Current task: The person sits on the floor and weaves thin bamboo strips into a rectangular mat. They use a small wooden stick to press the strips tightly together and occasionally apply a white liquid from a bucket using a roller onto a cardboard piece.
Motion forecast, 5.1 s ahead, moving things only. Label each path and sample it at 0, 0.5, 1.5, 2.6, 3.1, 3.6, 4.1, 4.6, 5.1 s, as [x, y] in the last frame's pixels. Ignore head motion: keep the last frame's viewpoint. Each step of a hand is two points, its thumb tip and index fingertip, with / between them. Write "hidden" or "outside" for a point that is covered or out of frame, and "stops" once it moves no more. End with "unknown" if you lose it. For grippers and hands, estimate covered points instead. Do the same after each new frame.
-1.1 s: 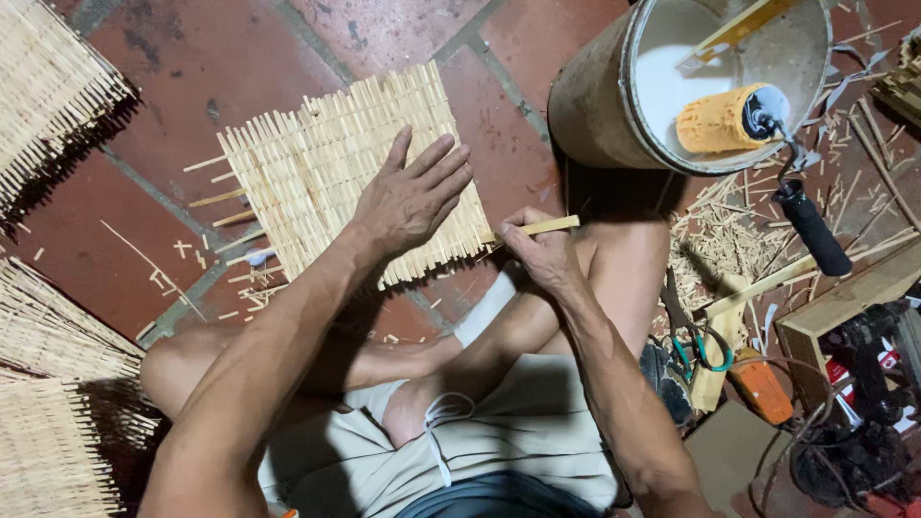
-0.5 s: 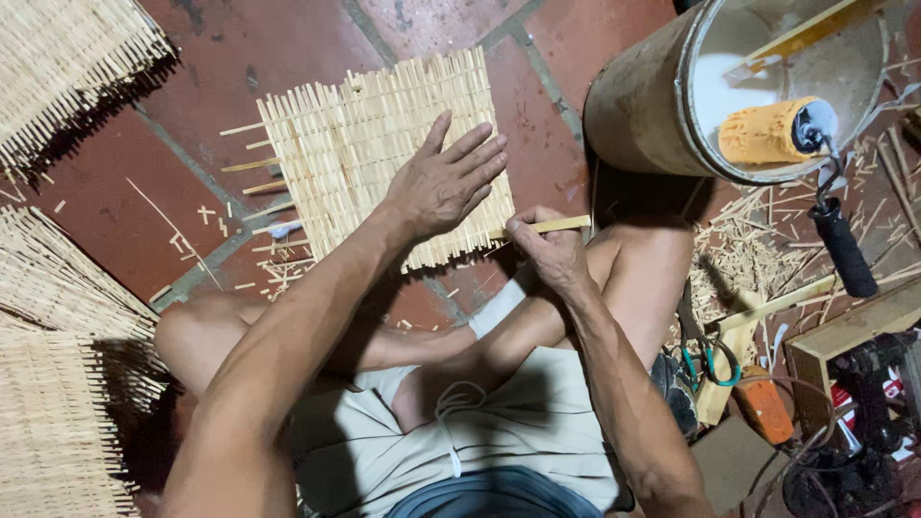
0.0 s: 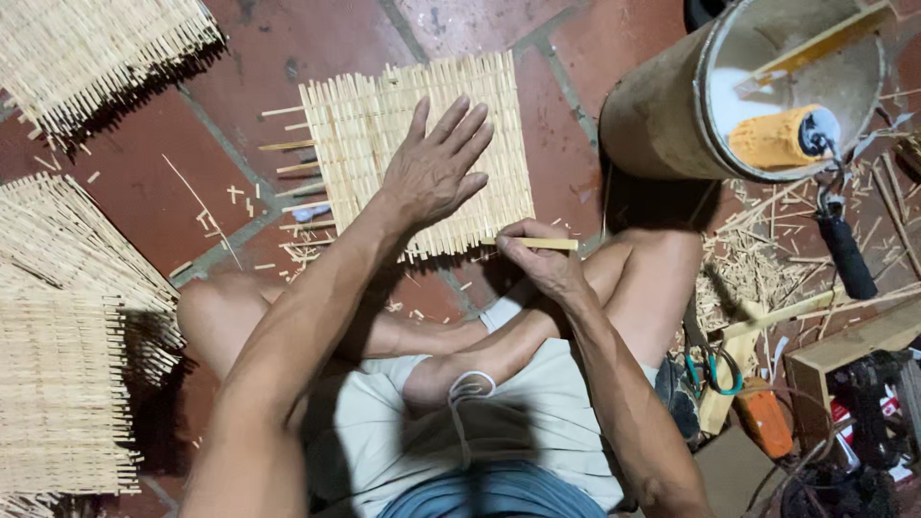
small flat bamboo stick: [535, 243] [534, 234] hidden hidden [531, 301] [480, 293] [469, 299] [468, 301] [451, 305]
notched wooden slat: [727, 374] [727, 374] [727, 374] [666, 377] [432, 167] [429, 179] [439, 189] stops
left hand: [488, 177]/[490, 124] [490, 184]/[493, 129] [445, 205]/[443, 143] [605, 360]/[653, 331] [444, 206]/[432, 139] [472, 149]/[461, 89] [467, 150]/[469, 97] stops
right hand: [505, 243]/[501, 240] [502, 233]/[500, 233] [592, 360]/[590, 341] [688, 437]/[699, 382] [531, 293]/[530, 273] [483, 302]/[474, 301] [469, 311]/[464, 311] [462, 310]/[456, 291] [452, 320]/[447, 298]

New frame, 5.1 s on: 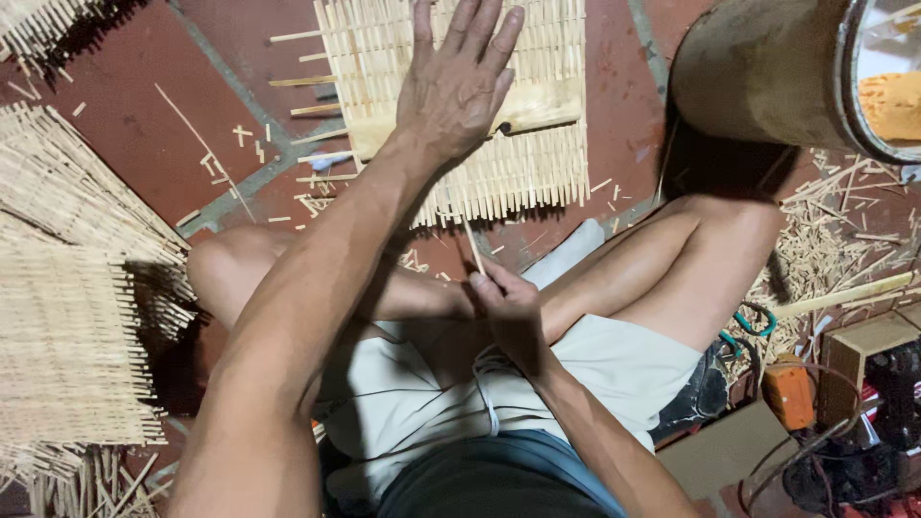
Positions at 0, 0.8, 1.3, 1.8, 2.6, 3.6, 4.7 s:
small flat bamboo stick: [476, 255] [478, 249] [521, 239] [541, 238] [566, 235] outside outside
left hand: [509, 76]/[517, 7] [519, 77]/[522, 4] [525, 104]/[512, 11] [520, 104]/[507, 14] [520, 110]/[508, 21] [516, 118]/[499, 82] [517, 121]/[509, 73]
right hand: [478, 271]/[472, 247] [478, 271]/[469, 251] [516, 254]/[511, 236] [535, 255]/[525, 245] [557, 248]/[546, 242] outside outside

